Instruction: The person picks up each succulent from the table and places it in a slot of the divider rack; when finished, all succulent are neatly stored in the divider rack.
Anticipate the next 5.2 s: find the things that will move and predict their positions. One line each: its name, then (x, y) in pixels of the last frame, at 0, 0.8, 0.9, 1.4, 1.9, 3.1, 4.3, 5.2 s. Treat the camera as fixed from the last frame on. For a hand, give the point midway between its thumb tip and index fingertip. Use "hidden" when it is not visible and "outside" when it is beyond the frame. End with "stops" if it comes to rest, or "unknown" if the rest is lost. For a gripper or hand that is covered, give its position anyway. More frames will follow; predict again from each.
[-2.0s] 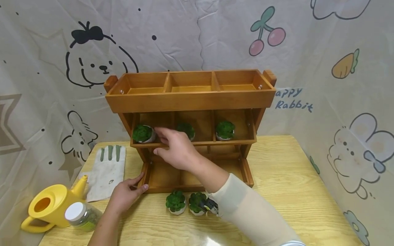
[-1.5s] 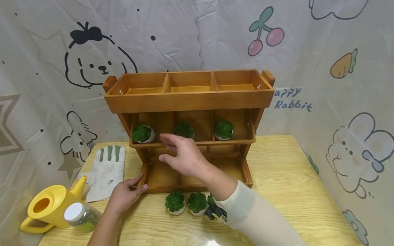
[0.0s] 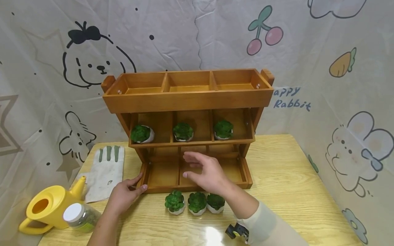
green succulent in white pot: (215, 202) (215, 202) (215, 202) (215, 202) (215, 202) (217, 201) (221, 189) (222, 175)
right hand: (184, 163) (195, 176) (196, 178) (202, 186) (211, 192) (212, 199) (217, 187) (218, 173)

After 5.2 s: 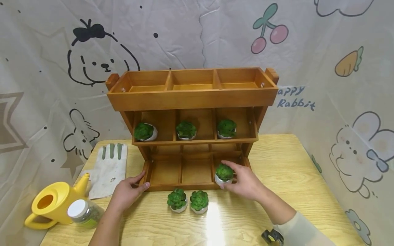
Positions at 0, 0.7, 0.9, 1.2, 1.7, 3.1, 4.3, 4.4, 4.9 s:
right hand: (220, 171) (220, 167) (220, 167) (220, 169) (219, 170) (218, 171) (207, 186) (206, 188) (201, 196)

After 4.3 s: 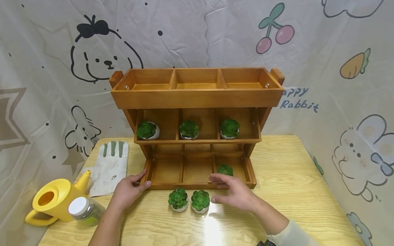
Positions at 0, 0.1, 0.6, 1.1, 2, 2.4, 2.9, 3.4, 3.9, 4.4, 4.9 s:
green succulent in white pot: (200, 201) (200, 201) (200, 201) (200, 201) (201, 201) (201, 195) (199, 187) (195, 179) (193, 174) (191, 172) (190, 172)
right hand: (209, 186) (208, 188) (202, 196) (198, 198) (199, 198) (199, 192) (197, 185) (195, 176) (193, 171) (190, 168) (189, 170)

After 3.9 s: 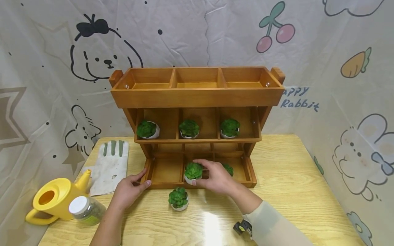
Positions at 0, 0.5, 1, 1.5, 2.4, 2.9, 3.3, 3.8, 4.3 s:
right hand: (193, 170) (191, 167) (189, 169) (190, 171) (193, 169) (195, 169) (195, 173) (191, 182) (186, 191)

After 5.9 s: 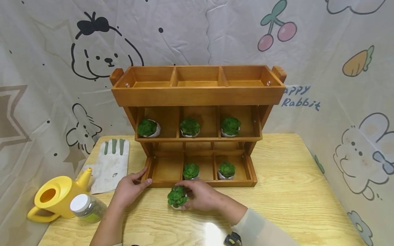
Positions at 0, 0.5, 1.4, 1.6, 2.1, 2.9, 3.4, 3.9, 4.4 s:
green succulent in white pot: (177, 197) (175, 196) (169, 189) (167, 186) (163, 179) (158, 171) stops
right hand: (178, 195) (176, 193) (170, 186) (168, 184) (165, 176) (160, 168) (160, 166) (159, 168) (159, 169)

